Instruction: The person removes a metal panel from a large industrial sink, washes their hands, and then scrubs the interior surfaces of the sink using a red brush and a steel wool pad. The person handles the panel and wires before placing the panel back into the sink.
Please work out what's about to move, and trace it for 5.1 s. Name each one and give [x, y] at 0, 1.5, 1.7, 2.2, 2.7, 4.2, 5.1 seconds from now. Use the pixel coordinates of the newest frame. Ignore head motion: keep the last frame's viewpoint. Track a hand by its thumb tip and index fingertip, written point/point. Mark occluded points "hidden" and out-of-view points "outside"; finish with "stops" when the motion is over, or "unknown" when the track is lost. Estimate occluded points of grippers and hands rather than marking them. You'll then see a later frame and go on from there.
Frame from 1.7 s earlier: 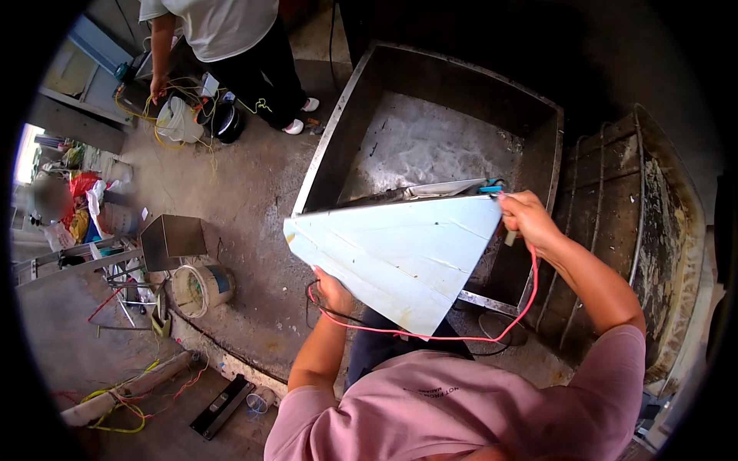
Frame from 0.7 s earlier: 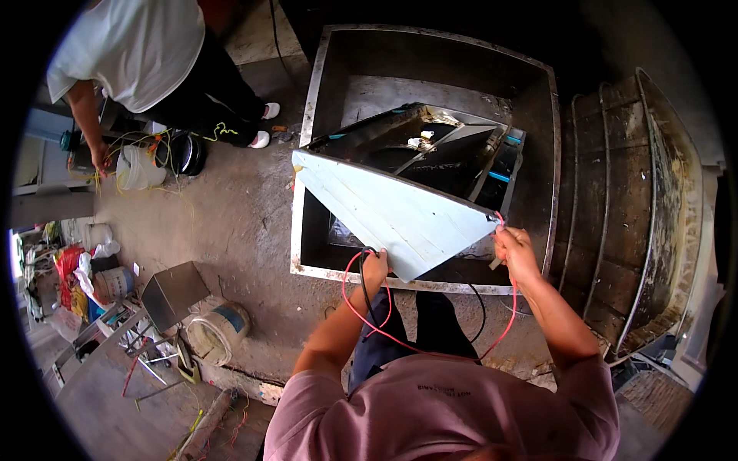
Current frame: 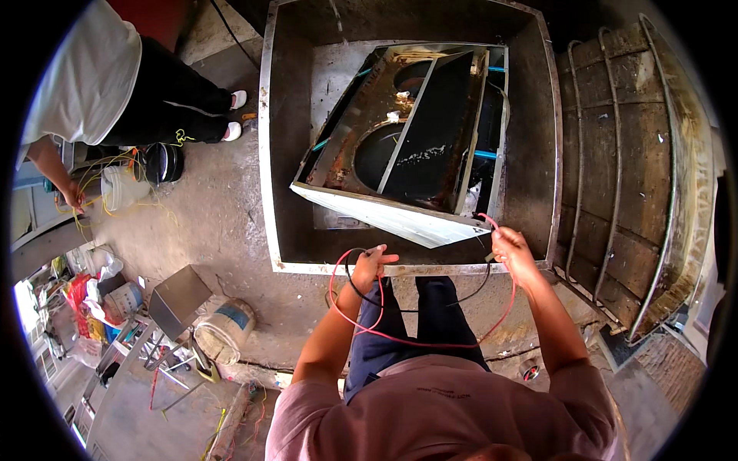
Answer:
greasy metal range hood: [409, 141] [405, 138] [420, 153] [436, 187] [436, 187] [402, 133] [408, 125]
red wire: [427, 345] [403, 346] [401, 343] [475, 342] [498, 272] [452, 231] [453, 254]
left hand: [382, 246]/[388, 248] [361, 271]/[364, 256] [369, 279]/[373, 263] [441, 325]/[447, 310] [417, 329]/[418, 313] [428, 252]/[426, 242] [340, 180]/[391, 171]
right hand: [495, 230]/[498, 244] [446, 237]/[444, 230] [461, 251]/[458, 248] [502, 259]/[499, 261] [504, 265]/[503, 262] [473, 244]/[473, 246] [509, 207]/[475, 205]

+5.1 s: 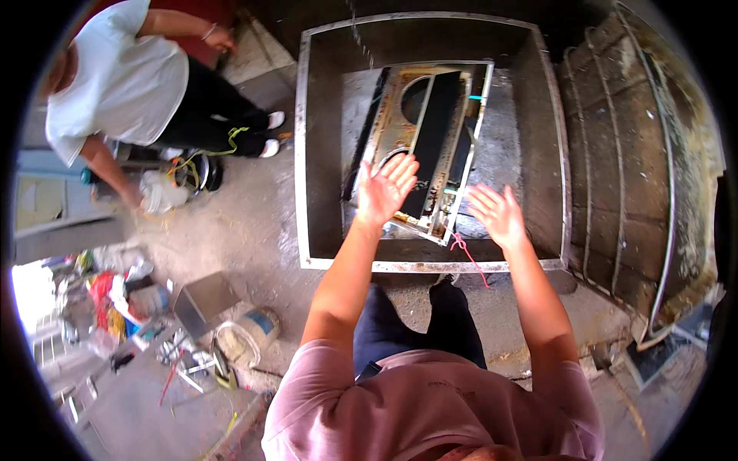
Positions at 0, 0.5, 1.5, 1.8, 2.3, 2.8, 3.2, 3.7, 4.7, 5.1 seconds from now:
left hand: [361, 161]/[402, 155] [210, 185]/[236, 182] [249, 6]/[269, 9] outside outside outside outside outside outside outside
right hand: [507, 186]/[478, 188] [388, 187]/[360, 179] [350, 212]/[344, 192] [369, 187]/[364, 170] outside outside outside outside outside outside

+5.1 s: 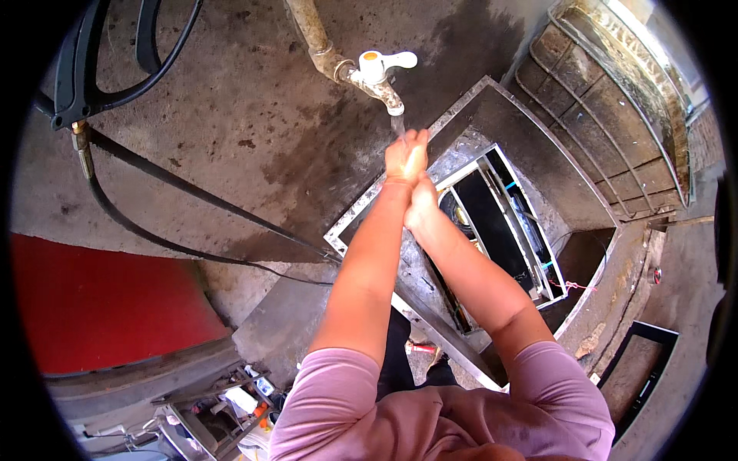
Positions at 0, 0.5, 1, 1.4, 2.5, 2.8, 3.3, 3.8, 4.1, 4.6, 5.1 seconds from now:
white tap handle: [385, 62] [385, 62] [385, 62] [385, 62] [416, 70] [413, 89] [413, 89] [413, 89] hidden hidden hidden
left hand: [420, 144]/[423, 138] [383, 137]/[401, 131] [442, 186]/[402, 171] [407, 141]/[418, 140] [506, 147]/[504, 119] [501, 303]/[503, 286] [332, 417]/[331, 421] [477, 402]/[472, 396] [510, 393]/[506, 389] [578, 322]/[574, 316] [578, 288]/[567, 283]
right hand: [417, 165]/[399, 164] [418, 132]/[400, 131] [392, 119]/[388, 120] [403, 142]/[397, 142] [579, 453]/[576, 454] outside outside [613, 413]/[612, 416] [633, 328]/[632, 323] [593, 289]/[592, 286] [578, 279]/[578, 279]

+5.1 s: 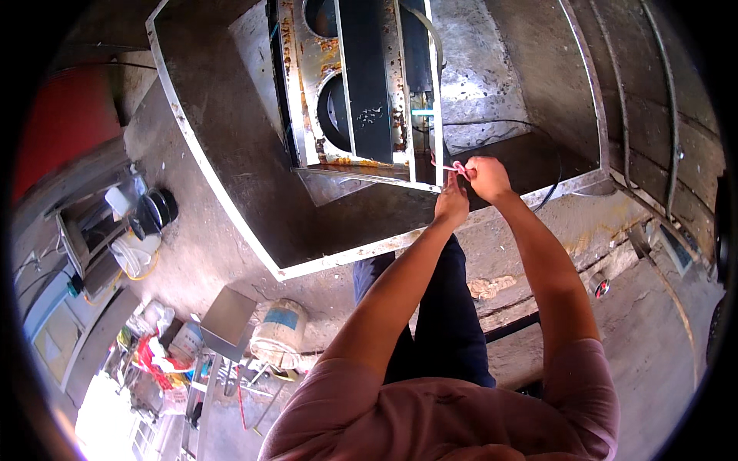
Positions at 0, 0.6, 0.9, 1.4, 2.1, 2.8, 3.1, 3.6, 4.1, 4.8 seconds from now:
red wire: [459, 168] [464, 165] [471, 164] [478, 164] [457, 167] [462, 161] [462, 159] [458, 160] [456, 165] [466, 168]
left hand: [463, 187]/[449, 165] [467, 171]/[468, 167] [462, 168]/[463, 160] [474, 167]/[470, 163] [463, 181]/[468, 183] [470, 192]/[461, 194] [468, 185]/[462, 195] [467, 168]/[461, 174] [460, 161]/[467, 160] [460, 176]/[463, 170]
right hand: [471, 170]/[470, 172] [475, 161]/[475, 160] [487, 159]/[486, 156] [491, 170]/[489, 168] [458, 167]/[465, 172] [464, 162]/[470, 166] [465, 161]/[471, 167] [465, 165]/[468, 175] [458, 162]/[466, 174] [462, 158]/[465, 163]

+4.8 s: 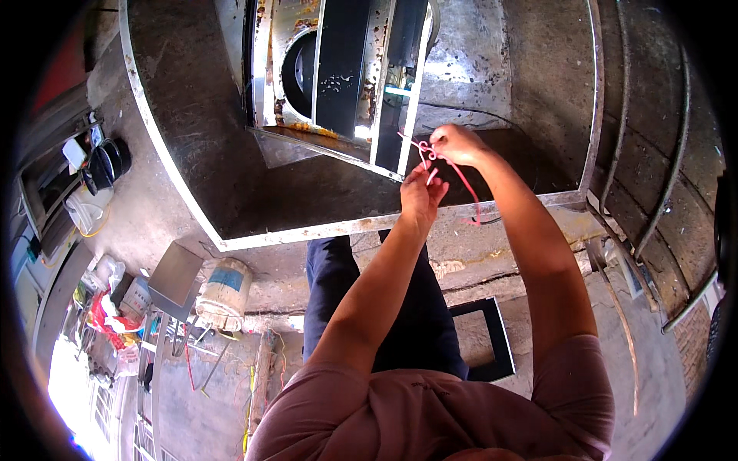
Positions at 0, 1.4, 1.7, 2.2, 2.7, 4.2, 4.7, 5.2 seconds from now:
red wire: [434, 154] [441, 153] [431, 164] [419, 131] [466, 157] outside outside [228, 451]
left hand: [426, 167]/[430, 161] [423, 150]/[419, 138] [419, 171]/[410, 164] [346, 167]/[338, 159] [294, 287]/[280, 264] outside outside outside
right hand: [432, 147]/[434, 152] [431, 123]/[436, 135] [532, 146]/[528, 149] [473, 157]/[468, 159] [483, 227]/[479, 235] outside [196, 422]/[196, 413] [162, 359]/[164, 353]

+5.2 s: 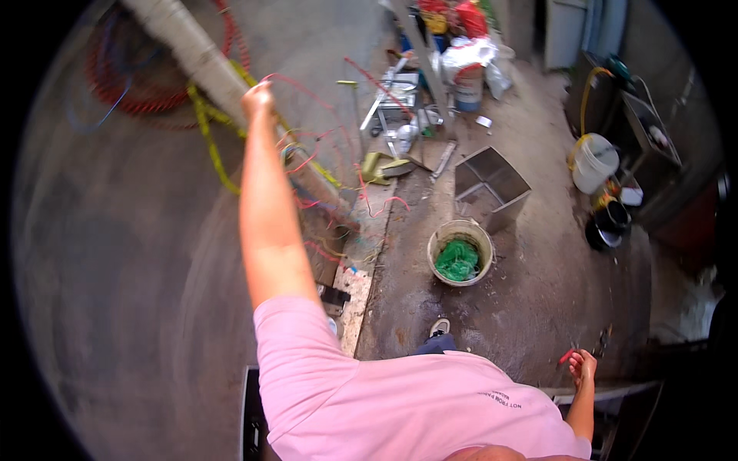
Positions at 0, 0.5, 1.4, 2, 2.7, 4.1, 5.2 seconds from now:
red wire: [329, 115] [373, 116] hidden hidden hidden hidden hidden
steel wool pad: hidden hidden [609, 336] [609, 336] [609, 337] [620, 345] [600, 362]
red-handled brush: [566, 356] [566, 356] [566, 356] [566, 356] [566, 356] [566, 356] [581, 343]
left hand: [268, 84]/[269, 86] [308, 150]/[297, 148] [624, 218]/[624, 219] [644, 317]/[644, 321] [610, 328]/[605, 333] [621, 337]/[622, 340] [576, 341]/[576, 342]
right hand: [585, 351]/[581, 350] [578, 417]/[571, 419] [584, 407]/[581, 409] [608, 399]/[603, 406] [598, 404]/[592, 406] [623, 368]/[622, 375] [599, 358]/[594, 361]

